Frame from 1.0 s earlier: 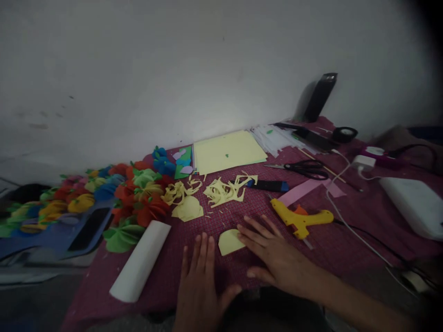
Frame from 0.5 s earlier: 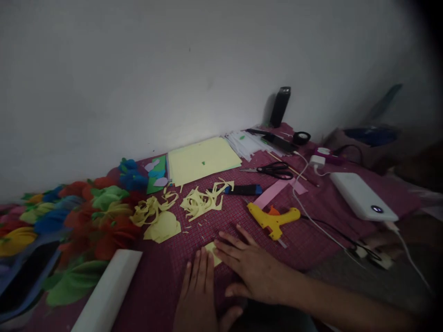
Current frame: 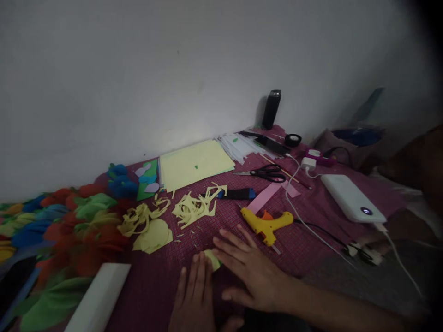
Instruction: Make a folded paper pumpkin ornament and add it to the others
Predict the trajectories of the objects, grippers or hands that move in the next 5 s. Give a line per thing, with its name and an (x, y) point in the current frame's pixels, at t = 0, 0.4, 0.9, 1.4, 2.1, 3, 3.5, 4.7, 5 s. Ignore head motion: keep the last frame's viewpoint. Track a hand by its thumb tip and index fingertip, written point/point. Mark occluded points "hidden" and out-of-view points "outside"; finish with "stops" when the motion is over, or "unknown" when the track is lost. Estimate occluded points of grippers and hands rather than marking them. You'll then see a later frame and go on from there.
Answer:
left hand: (232, 316)/(213, 263) (233, 314)/(210, 263) (228, 321)/(206, 268) (228, 315)/(208, 265) (225, 314)/(203, 259) outside/(207, 273) (223, 309)/(202, 258) outside/(210, 272) unknown
right hand: (226, 301)/(211, 253) (221, 307)/(207, 264) (223, 316)/(206, 268) (218, 317)/(201, 267) (213, 295)/(197, 263) (226, 307)/(207, 272) (211, 300)/(197, 266) (227, 326)/(204, 279) outside/(203, 279)

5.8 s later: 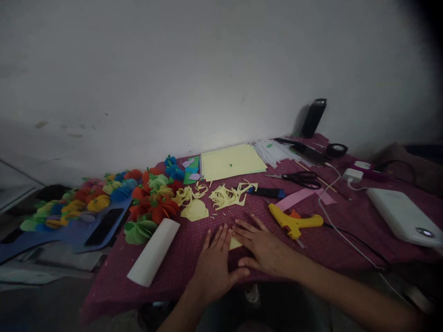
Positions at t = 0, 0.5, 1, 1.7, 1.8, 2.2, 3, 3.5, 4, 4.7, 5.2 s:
right hand: (240, 264)/(229, 233) (237, 264)/(228, 230) (239, 266)/(231, 229) (248, 273)/(235, 238) (249, 274)/(236, 239) (242, 266)/(232, 236) (229, 266)/(221, 238) (242, 261)/(232, 236) (233, 266)/(224, 232) (245, 256)/(233, 232) (251, 264)/(238, 239)

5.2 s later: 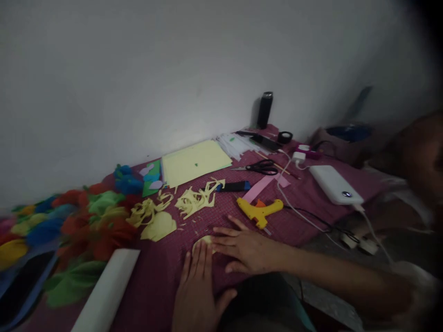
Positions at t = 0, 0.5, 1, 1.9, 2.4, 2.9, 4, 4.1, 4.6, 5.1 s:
left hand: (228, 290)/(211, 248) (230, 303)/(208, 256) (223, 303)/(199, 257) (226, 285)/(206, 243) (232, 293)/(210, 247) (232, 299)/(210, 250) (227, 284)/(201, 243) (228, 285)/(204, 243) (228, 281)/(206, 241) (232, 295)/(210, 248)
right hand: (225, 276)/(208, 250) (222, 284)/(204, 256) (212, 292)/(194, 259) (214, 274)/(200, 243) (223, 290)/(203, 251) (227, 288)/(205, 251) (209, 269)/(197, 240) (211, 266)/(200, 240) (211, 266)/(200, 240) (223, 280)/(204, 248)

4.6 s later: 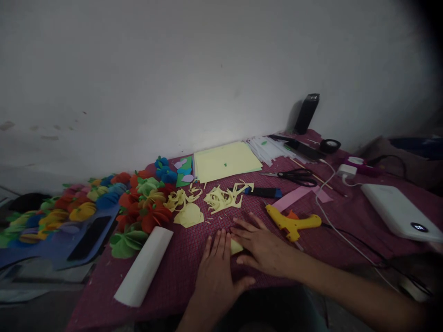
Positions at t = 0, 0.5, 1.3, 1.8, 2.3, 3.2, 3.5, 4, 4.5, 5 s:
left hand: (252, 280)/(232, 236) (255, 294)/(236, 244) (230, 286)/(212, 248) (210, 284)/(194, 252) (225, 280)/(209, 247) (241, 284)/(231, 246) (238, 276)/(231, 240) (227, 268)/(219, 238) (228, 256)/(223, 239) (226, 252)/(220, 231)
right hand: (238, 260)/(228, 234) (248, 277)/(232, 243) (238, 279)/(225, 244) (227, 289)/(214, 246) (238, 309)/(219, 254) (250, 302)/(230, 247) (247, 291)/(231, 240) (250, 270)/(237, 236) (238, 251)/(236, 239) (240, 249)/(233, 239)

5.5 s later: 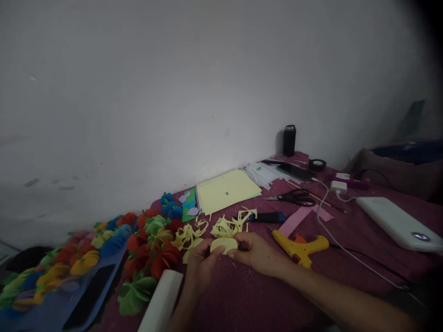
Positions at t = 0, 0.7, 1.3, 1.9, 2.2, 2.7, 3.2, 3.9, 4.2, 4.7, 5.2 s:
yellow and orange folded paper pumpkin: (224, 246) (234, 267) (240, 253) (243, 250) (242, 249) (237, 249) (238, 253) stops
left hand: (223, 246)/(224, 250) (231, 253)/(236, 255) (231, 253)/(229, 236) (230, 258)/(234, 245) (231, 259)/(227, 240) (242, 256)/(238, 242) (238, 257)/(238, 243) (237, 258)/(237, 244) (241, 258)/(239, 245) (234, 255)/(234, 241) (231, 251)/(237, 242)
right hand: (231, 252)/(234, 254) (235, 262)/(242, 275) (244, 256)/(248, 271) (248, 255)/(241, 253) (248, 254)/(241, 250) (246, 264)/(239, 248) (246, 264)/(243, 248) (246, 262)/(242, 250) (245, 267)/(242, 251) (247, 261)/(242, 252) (249, 257)/(243, 252)

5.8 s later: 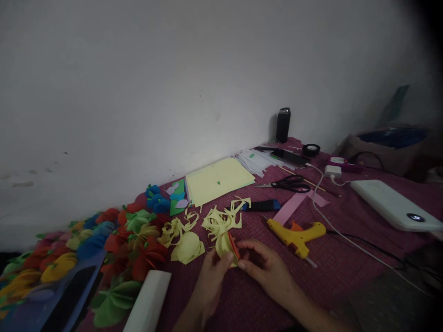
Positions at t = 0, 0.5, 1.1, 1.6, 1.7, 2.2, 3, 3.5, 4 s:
yellow and orange folded paper pumpkin: (228, 248) (228, 247) (227, 247) (229, 247) (230, 247) (231, 244) (239, 246) (238, 244) (232, 245)
left hand: (230, 252)/(232, 240) (232, 253)/(232, 240) (235, 255)/(235, 243) (230, 251)/(230, 238) (229, 250)/(229, 236) (229, 248)/(229, 236) (221, 247)/(225, 237) (230, 249)/(229, 235) (229, 250)/(229, 242)
right hand: (239, 263)/(236, 248) (238, 263)/(236, 248) (239, 263)/(236, 247) (243, 256)/(237, 247) (245, 252)/(238, 246) (248, 249)/(244, 245) (247, 245)/(241, 242) (247, 250)/(241, 239) (245, 258)/(235, 242)

